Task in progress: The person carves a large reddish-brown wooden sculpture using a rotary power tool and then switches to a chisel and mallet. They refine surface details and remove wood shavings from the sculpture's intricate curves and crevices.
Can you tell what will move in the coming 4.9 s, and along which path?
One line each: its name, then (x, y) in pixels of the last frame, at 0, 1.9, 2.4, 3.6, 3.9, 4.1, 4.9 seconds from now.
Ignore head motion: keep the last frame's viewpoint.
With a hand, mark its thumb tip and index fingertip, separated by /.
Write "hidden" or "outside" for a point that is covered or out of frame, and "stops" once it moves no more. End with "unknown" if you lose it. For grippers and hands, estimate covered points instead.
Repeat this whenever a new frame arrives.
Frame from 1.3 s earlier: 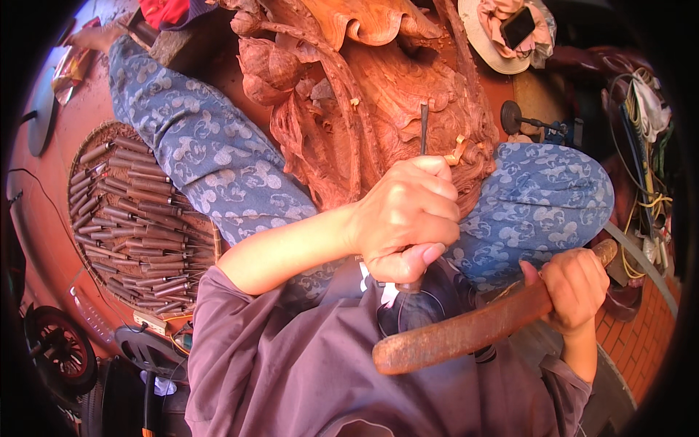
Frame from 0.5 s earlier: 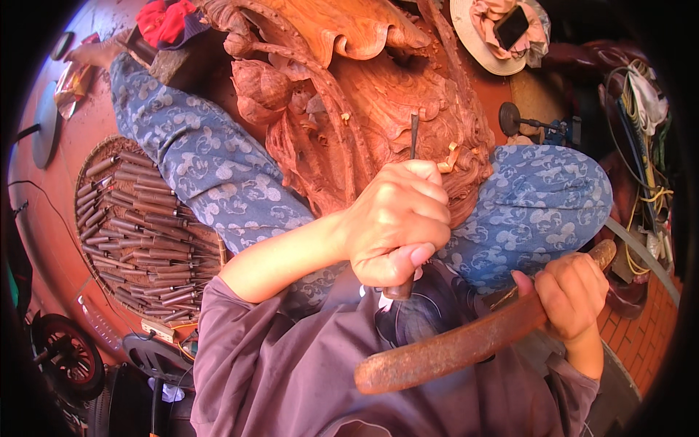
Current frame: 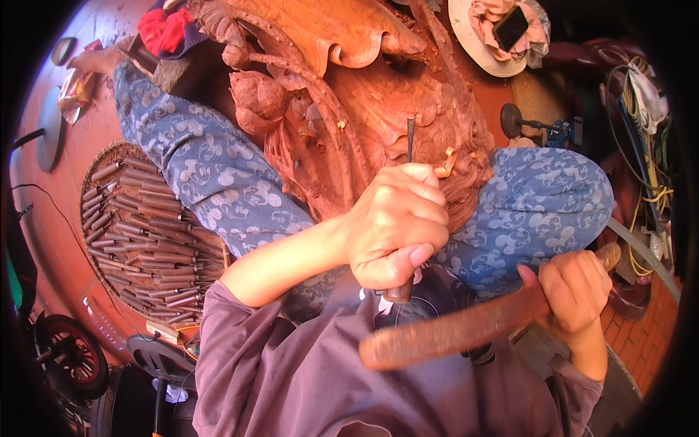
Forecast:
wood-handled carving chisel: (405, 209) (406, 210) (402, 201) (400, 202) (398, 196) (397, 192) (395, 190)
long wooden mallet: (491, 320) (497, 330) (503, 332) (493, 330) (496, 303) (498, 323) (496, 328)
left hand: (426, 259)/(407, 248) (421, 268)/(410, 257) (414, 248)/(399, 243) (414, 268)/(401, 243) (415, 252)/(395, 231) (414, 245)/(392, 224) (404, 237)/(387, 233)
right hand: (530, 268)/(545, 265) (535, 274)/(548, 268) (543, 267)/(558, 263) (533, 272)/(547, 269) (541, 266)/(556, 259) (544, 264)/(557, 257) (541, 272)/(554, 267)

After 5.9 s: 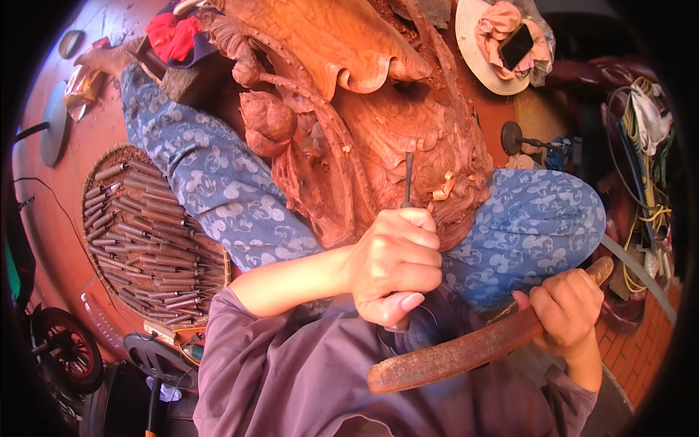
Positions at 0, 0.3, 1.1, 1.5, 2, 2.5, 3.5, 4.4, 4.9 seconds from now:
long wooden mallet: (493, 342) (488, 352) (497, 330) (499, 320) (501, 338) (500, 311) (490, 352) (482, 351) (488, 319)
left hand: (419, 305)/(409, 284) (413, 291)/(411, 280) (425, 284)/(413, 270) (422, 282)/(409, 268) (418, 278)/(401, 258) (411, 258)/(390, 249) (418, 302)/(411, 284) (400, 288)/(390, 278) (403, 284)/(393, 272)
right hand: (522, 296)/(536, 294) (519, 300)/(532, 300) (525, 284)/(537, 287) (530, 275)/(540, 280) (528, 283)/(540, 289) (537, 278)/(550, 276) (513, 303)/(518, 313) (511, 303)/(515, 309) (524, 295)/(529, 293)

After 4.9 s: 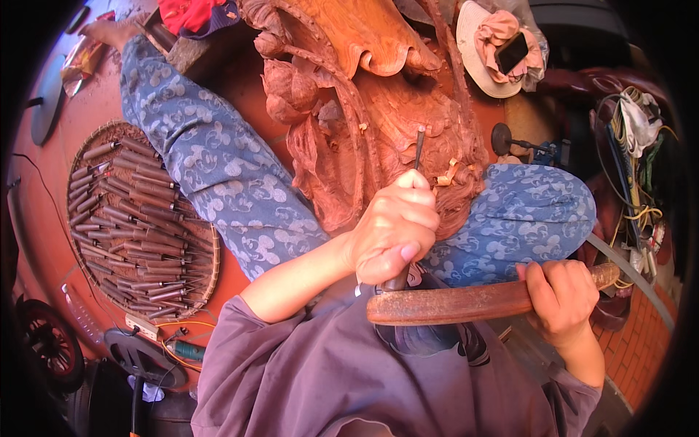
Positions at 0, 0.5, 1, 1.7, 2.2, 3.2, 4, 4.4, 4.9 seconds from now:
wood-handled carving chisel: (408, 211) (409, 210) (408, 204) (402, 207) (409, 208) (408, 204) (404, 186) (412, 167) (412, 201)
long wooden mallet: (494, 300) (494, 304) (496, 320) (488, 321) (483, 326) (490, 313) (486, 337) (511, 276) (498, 299)
left hand: (418, 261)/(403, 252) (420, 257)/(404, 252) (415, 245)/(400, 245) (408, 256)/(399, 258) (413, 259)/(401, 255) (408, 242)/(396, 249) (405, 191)/(389, 222) (406, 165)/(394, 207) (410, 244)/(407, 251)
right hand: (525, 277)/(533, 273) (528, 273)/(535, 268) (543, 283)/(542, 268) (540, 291)/(536, 270) (531, 296)/(525, 283) (538, 285)/(536, 275) (550, 285)/(551, 257) (561, 261)/(561, 233) (543, 265)/(539, 251)

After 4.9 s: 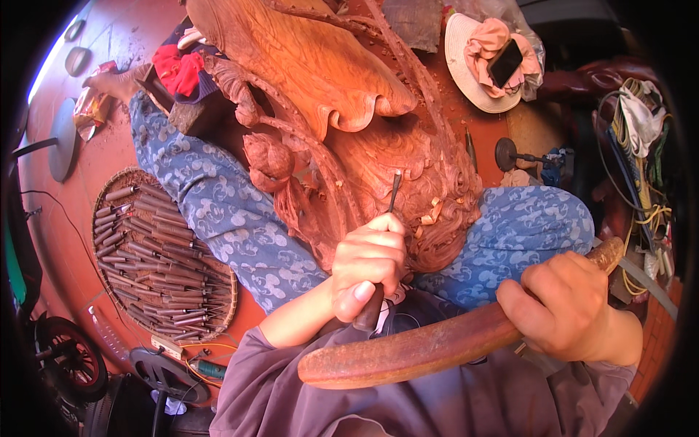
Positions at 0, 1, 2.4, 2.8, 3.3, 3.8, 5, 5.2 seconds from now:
wood-handled carving chisel: (381, 251) (375, 247) (360, 236) (354, 238) (299, 239) (282, 251) (488, 235) (490, 225)
long wooden mallet: (464, 338) (474, 329) (450, 352) (462, 316) (474, 265) (547, 222) (591, 225) (594, 222)
left hand: (373, 293)/(382, 292) (363, 266)/(378, 273) (331, 249)/(357, 266) (328, 245)/(355, 264) (197, 226)/(291, 266) (245, 252)/(271, 257) (561, 272)/(523, 255) (566, 269)/(521, 244)
right hand: (516, 304)/(508, 292) (532, 299)/(520, 297) (513, 310)/(503, 295) (516, 306)/(509, 287) (552, 245)/(547, 204) (556, 204)/(552, 182) (544, 206)/(562, 195) (539, 200)/(557, 189)

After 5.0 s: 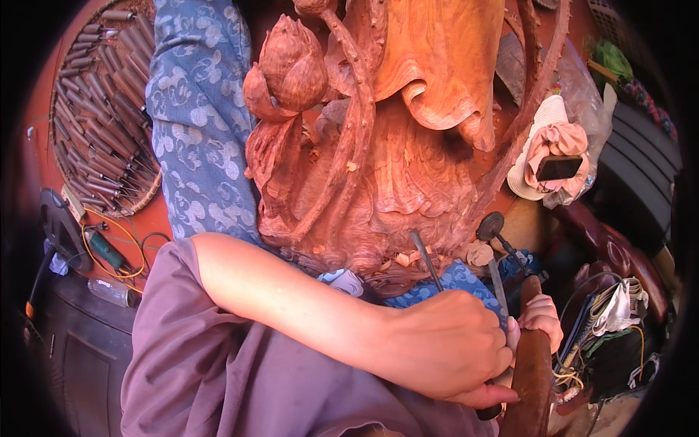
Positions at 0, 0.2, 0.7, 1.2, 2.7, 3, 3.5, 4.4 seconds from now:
wood-handled carving chisel: (454, 320) (462, 312) (488, 278) (490, 265) (459, 277) (450, 269) (468, 287) (475, 267)
long wooden mallet: (532, 366) (537, 367) (554, 374) (558, 363) (517, 363) (505, 363) (542, 352) (527, 327)
left hand: (491, 400)/(472, 363) (497, 400)/(478, 354) (551, 346)/(522, 312) (562, 299)/(519, 291) (513, 325)/(471, 308) (498, 318)/(458, 300) (521, 359)/(497, 327) (539, 297)/(496, 295)
right hand: (507, 317)/(529, 324) (509, 311)/(530, 316) (524, 320)/(537, 309) (516, 311)/(541, 297) (486, 304)/(501, 312) (483, 294)/(499, 302) (489, 309)/(510, 308) (493, 302)/(515, 308)

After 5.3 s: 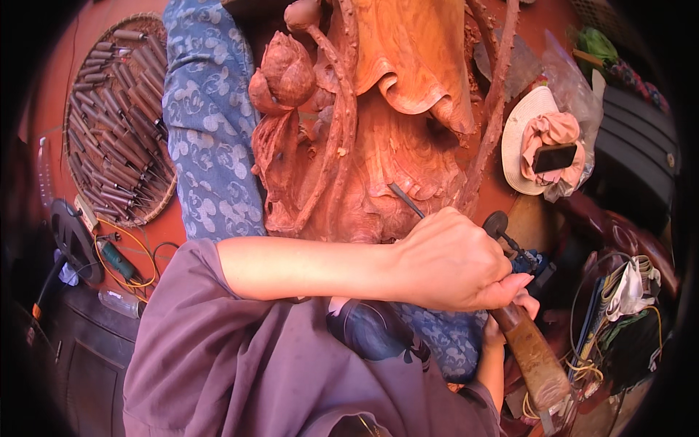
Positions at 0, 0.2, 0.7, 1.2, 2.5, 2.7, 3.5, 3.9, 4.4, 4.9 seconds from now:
wood-handled carving chisel: (453, 250) (451, 252) (441, 252) (469, 265) (464, 237) (466, 242) (492, 222) (495, 218) (479, 241) (464, 253)
long wooden mallet: (529, 345) (524, 342) (513, 346) (561, 281) (545, 301) (555, 304) hidden hidden hidden hidden
left hand: (511, 285)/(473, 280) (506, 289)/(467, 280) (488, 297)/(451, 282) (524, 327)/(510, 294) (545, 260)/(494, 260) (545, 292)/(500, 276) (551, 263)/(559, 218) (555, 253)/(561, 208) (527, 285)/(544, 253) (505, 303)/(528, 279)
right hand: (489, 304)/(516, 295) (492, 290)/(506, 297) (487, 287)/(498, 293) (488, 292)/(522, 284) (487, 296)/(522, 277) (490, 295)/(527, 273) unknown

